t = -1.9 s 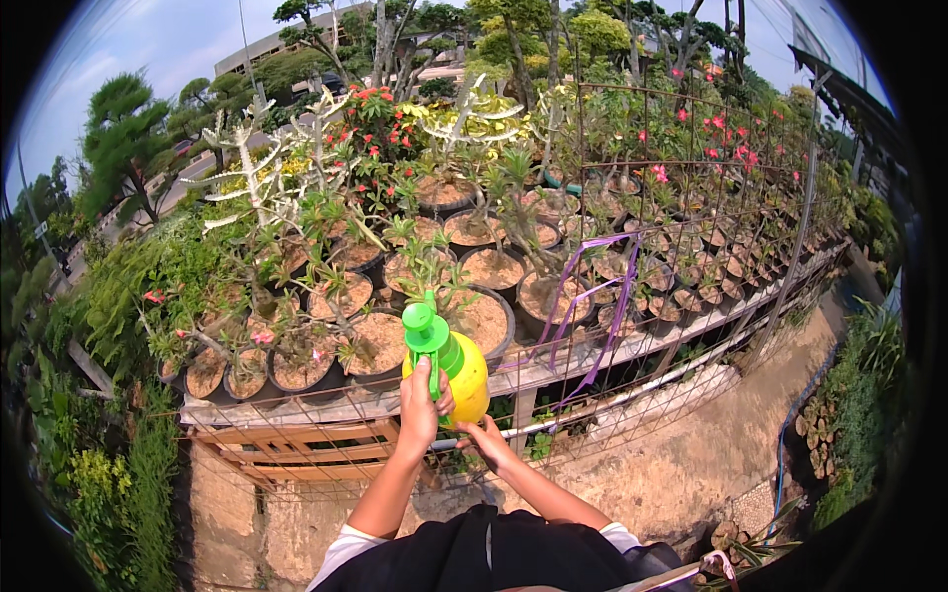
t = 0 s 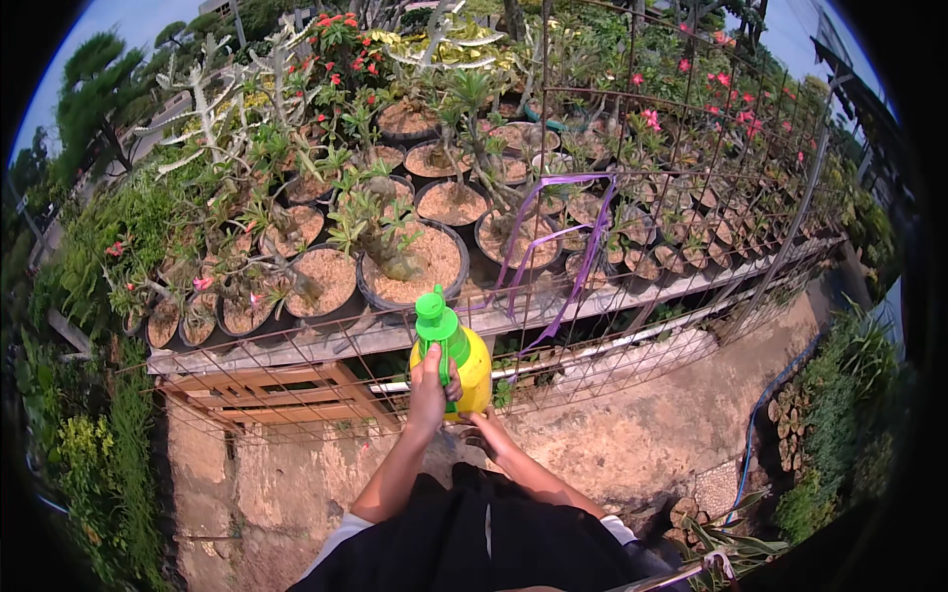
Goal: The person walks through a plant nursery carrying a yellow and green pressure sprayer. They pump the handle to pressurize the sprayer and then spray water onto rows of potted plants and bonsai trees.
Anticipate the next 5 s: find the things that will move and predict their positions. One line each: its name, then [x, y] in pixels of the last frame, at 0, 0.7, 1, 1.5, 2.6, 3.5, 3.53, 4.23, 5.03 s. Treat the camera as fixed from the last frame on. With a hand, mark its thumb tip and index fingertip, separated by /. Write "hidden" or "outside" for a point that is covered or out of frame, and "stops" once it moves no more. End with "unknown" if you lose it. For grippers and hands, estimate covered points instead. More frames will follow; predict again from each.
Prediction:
yellow and green pressure sprayer: [450, 358] [447, 359] [449, 367] [448, 368] [418, 417] [447, 432] [447, 431] [483, 429] [553, 421]
left hand: [431, 345]/[447, 372] [430, 343]/[447, 369] [432, 346]/[450, 370] [434, 348]/[452, 372] [403, 400]/[418, 423] [432, 428]/[445, 455] [431, 429]/[445, 456] [475, 429]/[486, 453] [564, 415]/[574, 436]
right hand: [464, 414]/[471, 407] [460, 415]/[465, 411] [463, 421]/[466, 419] [463, 423]/[461, 423] [438, 462]/[432, 467] [458, 477]/[450, 476] [457, 477]/[450, 476] [491, 472]/[480, 470] [559, 459]/[549, 462]

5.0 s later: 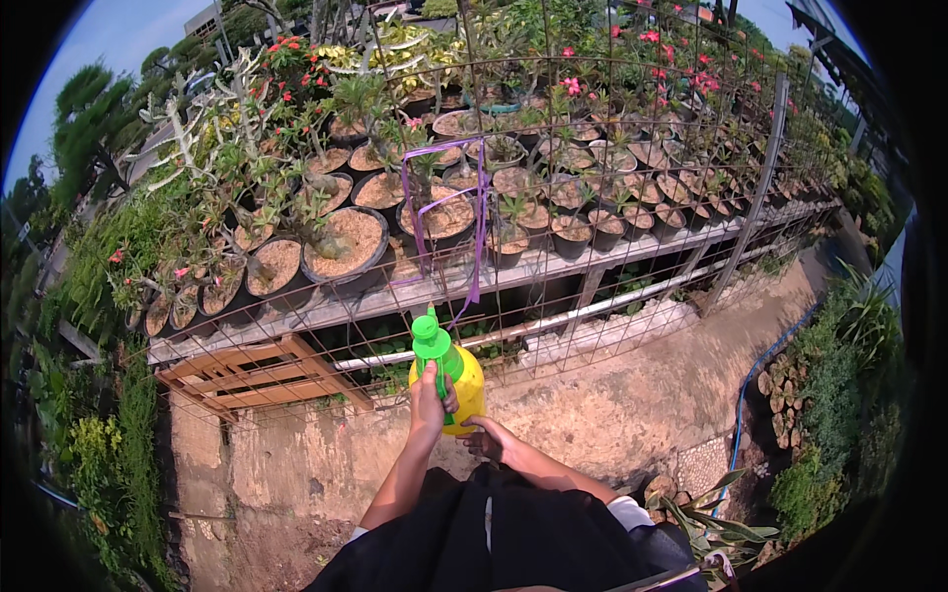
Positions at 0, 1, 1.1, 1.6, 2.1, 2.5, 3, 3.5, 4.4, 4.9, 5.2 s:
yellow and green pressure sprayer: [444, 376] [472, 385] [472, 386] [474, 363] [464, 358] [466, 367] [478, 385] [492, 392] [494, 394] [494, 384] [519, 390]
left hand: [428, 361]/[445, 384] [462, 371]/[482, 393] [460, 372]/[482, 394] [458, 359]/[480, 383] [456, 354]/[477, 380] [459, 360]/[480, 382] [466, 376]/[483, 397] [479, 388]/[494, 411] [491, 391]/[499, 410] [512, 385]/[512, 396] [522, 398]/[510, 388]
right hand: [470, 420]/[463, 424] [495, 426]/[489, 430] [494, 427]/[489, 431] [488, 399]/[479, 404] [486, 397]/[477, 402] [488, 406]/[481, 410] [488, 367]/[492, 330] [466, 331]/[482, 333] [480, 354]/[491, 358] [518, 382]/[500, 391] [527, 359]/[504, 365]

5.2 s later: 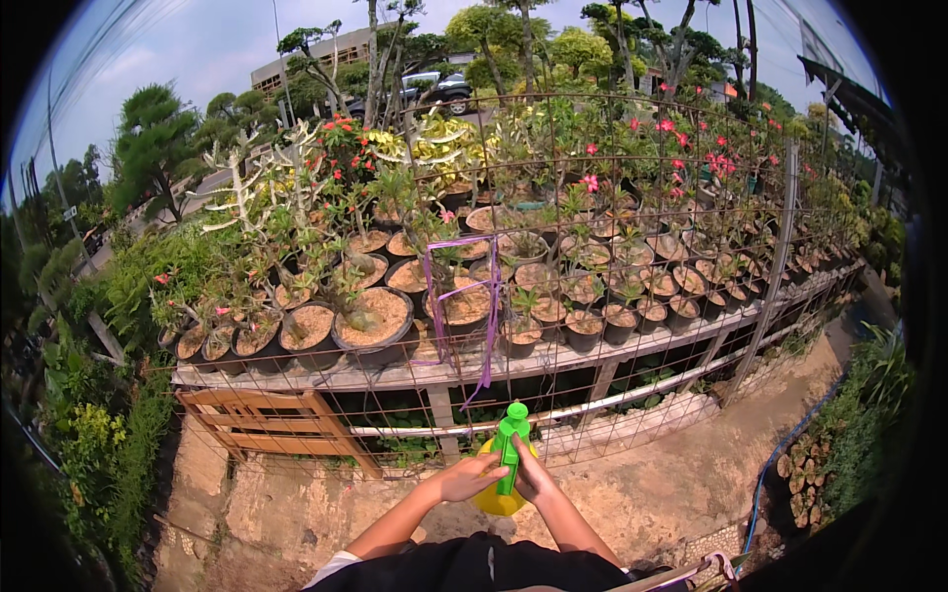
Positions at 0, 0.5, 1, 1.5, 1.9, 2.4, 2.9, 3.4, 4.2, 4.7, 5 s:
yellow and green pressure sprayer: [507, 462] [525, 411] [499, 342] [499, 321] [513, 304] [516, 290] [521, 307] [509, 324] [560, 320] [562, 313] [566, 308]
left hand: [505, 468]/[499, 460] [497, 459]/[507, 468] [488, 398]/[506, 403] [480, 367]/[496, 372] [491, 351]/[506, 357] [493, 338]/[513, 345] [500, 354]/[517, 362] [496, 374]/[511, 378] [536, 366]/[548, 376] [540, 360]/[547, 369] [542, 353]/[552, 361]
right hand: [517, 435]/[498, 440] [555, 386]/[537, 409] [527, 337]/[518, 365] [516, 300]/[508, 325] [535, 282]/[528, 304] [537, 267]/[532, 291] [539, 282]/[535, 302] [530, 297]/[530, 321] [589, 292]/[583, 317] [593, 284]/[587, 305] [597, 282]/[590, 302]

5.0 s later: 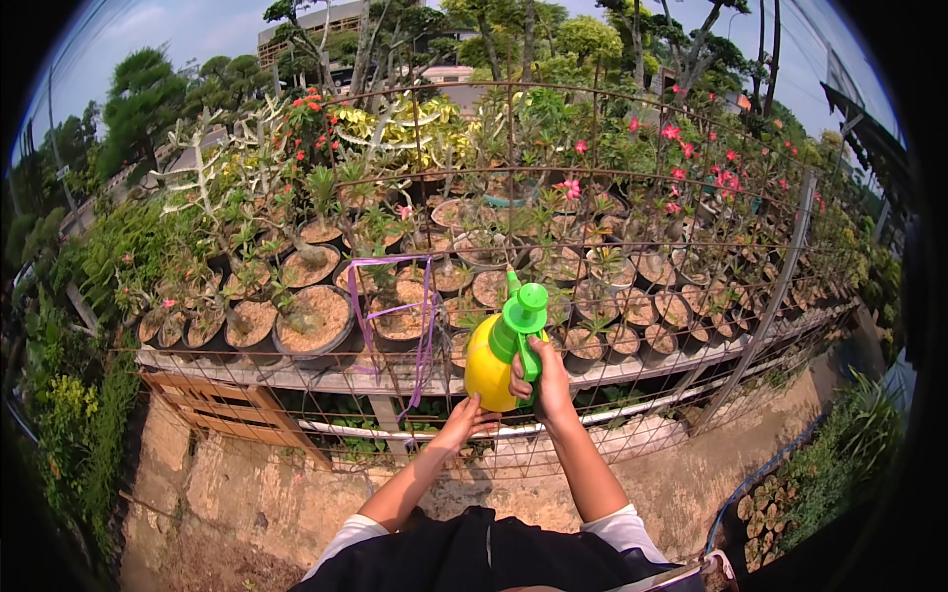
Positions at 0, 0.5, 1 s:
yellow and green pressure sprayer: [504, 351] [512, 361] [510, 397]
left hand: [476, 392]/[490, 397] [482, 399]/[498, 405] [484, 437]/[494, 440]
right hand: [536, 338]/[523, 363] [543, 349]/[531, 375] [544, 381]/[532, 404]

